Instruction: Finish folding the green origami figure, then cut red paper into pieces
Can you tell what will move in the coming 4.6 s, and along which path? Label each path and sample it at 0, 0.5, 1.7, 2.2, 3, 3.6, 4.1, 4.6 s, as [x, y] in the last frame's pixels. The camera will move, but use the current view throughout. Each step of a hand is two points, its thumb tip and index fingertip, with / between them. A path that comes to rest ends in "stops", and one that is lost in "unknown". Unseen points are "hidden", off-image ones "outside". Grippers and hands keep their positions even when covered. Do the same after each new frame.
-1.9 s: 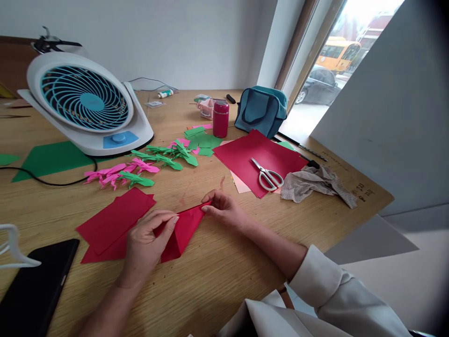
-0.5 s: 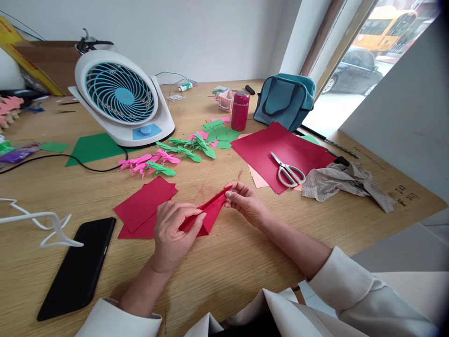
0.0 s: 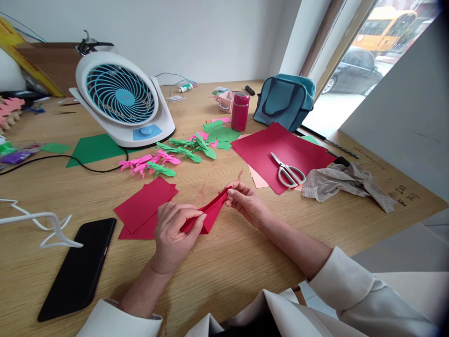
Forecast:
folded red paper sheet: [208, 213] [209, 213] [209, 212] [207, 211] [205, 213] [206, 223] [206, 227] [218, 218]
left hand: [201, 215]/[201, 217] [201, 215]/[201, 217] [200, 214]/[199, 217] [198, 212]/[196, 216] [195, 209]/[193, 214] [198, 211]/[198, 212] [201, 217]/[204, 218] [216, 223]/[219, 220]
right hand: [228, 191]/[229, 190] [228, 190]/[230, 190] [230, 190]/[233, 192] [230, 190]/[232, 193] [228, 191]/[232, 195] [230, 202]/[226, 206] [230, 208]/[223, 215] [229, 209]/[223, 214]

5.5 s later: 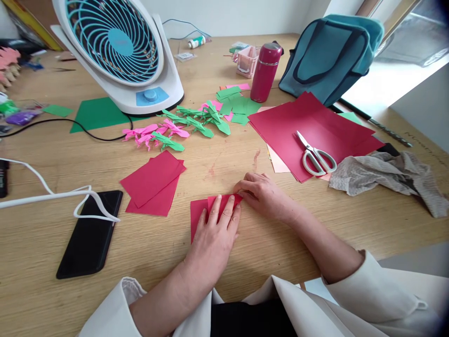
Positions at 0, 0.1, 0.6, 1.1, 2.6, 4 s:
left hand: [231, 229]/[240, 208] [231, 230]/[238, 207] [237, 236]/[239, 207] [240, 240]/[239, 207] [236, 236]/[238, 207] [233, 257]/[223, 220]
right hand: [241, 191]/[236, 195] [241, 191]/[235, 195] [241, 192]/[236, 195] [241, 192]/[236, 195] [248, 212]/[233, 200] [245, 229]/[229, 214]

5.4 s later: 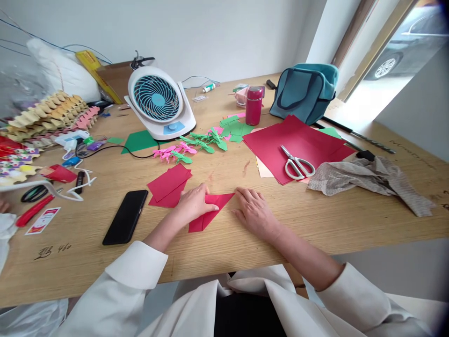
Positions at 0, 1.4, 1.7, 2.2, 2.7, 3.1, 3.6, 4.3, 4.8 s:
folded red paper sheet: [208, 211] [220, 200] [218, 204] [222, 205] [217, 215] [210, 216] [203, 201] [210, 188] [218, 186]
left hand: [216, 207]/[210, 196] [223, 195]/[218, 199] [222, 195]/[220, 198] [225, 196]/[223, 197] [217, 185]/[217, 192] [208, 180]/[205, 187] [191, 171]/[192, 178] [208, 181]/[209, 181] [214, 185]/[212, 187]
right hand: [235, 209]/[234, 192] [220, 185]/[223, 186] [215, 185]/[217, 187] [236, 164]/[232, 172] [215, 187]/[224, 199] [210, 197]/[220, 207] [213, 196]/[224, 205] [223, 181]/[234, 189] [229, 172]/[239, 182]

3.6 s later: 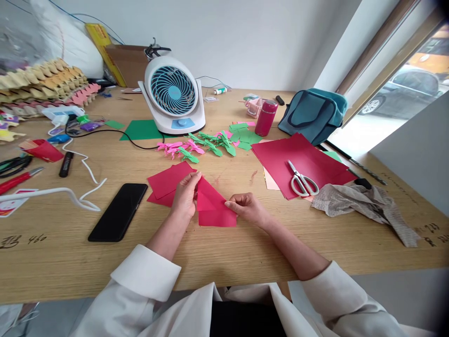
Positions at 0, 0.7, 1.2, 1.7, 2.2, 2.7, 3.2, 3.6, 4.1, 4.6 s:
folded red paper sheet: [213, 206] [221, 193] [229, 192] [233, 197] [238, 216] [232, 195] [222, 183] [209, 171] [202, 165] [209, 169]
white-handled scissors: [301, 181] [301, 181] [301, 181] [301, 181] [301, 181] [300, 178] [298, 177] [252, 185] [242, 205] [241, 206]
left hand: [205, 172]/[203, 180] [222, 186]/[219, 185] [227, 191]/[221, 191] [211, 176]/[214, 181] [235, 212]/[240, 215] [229, 198]/[235, 195] [219, 187]/[224, 180] [209, 179]/[209, 167] [205, 179]/[200, 161] [211, 183]/[209, 165]
right hand: [225, 202]/[233, 212] [236, 187]/[243, 198] [245, 179]/[250, 190] [248, 181]/[250, 191] [239, 196]/[246, 202] [297, 175]/[298, 173] [298, 178]/[304, 179] [248, 191]/[248, 193] [237, 211]/[237, 216] [236, 209]/[237, 217]

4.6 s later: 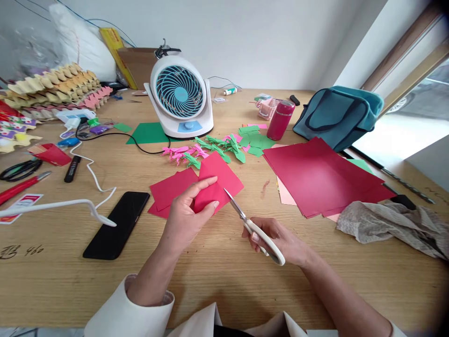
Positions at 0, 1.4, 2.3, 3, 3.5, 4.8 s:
folded red paper sheet: [215, 183] [218, 189] [218, 189] [221, 192] [221, 193] [219, 203]
left hand: [218, 201]/[215, 178] [221, 203]/[216, 177] [221, 204]/[214, 176] [225, 207]/[218, 178] [225, 207]/[218, 177] [220, 199]/[217, 202]

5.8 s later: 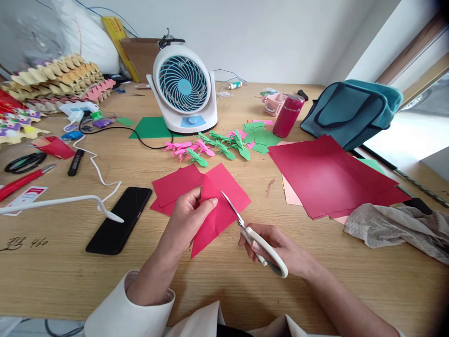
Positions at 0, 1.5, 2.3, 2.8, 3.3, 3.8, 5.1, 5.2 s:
left hand: [220, 199]/[217, 201] [224, 204]/[216, 184] [224, 203]/[216, 183] [225, 203]/[216, 183] [225, 204]/[215, 181] [226, 206]/[218, 183] [230, 210]/[224, 183] [231, 209]/[222, 181]

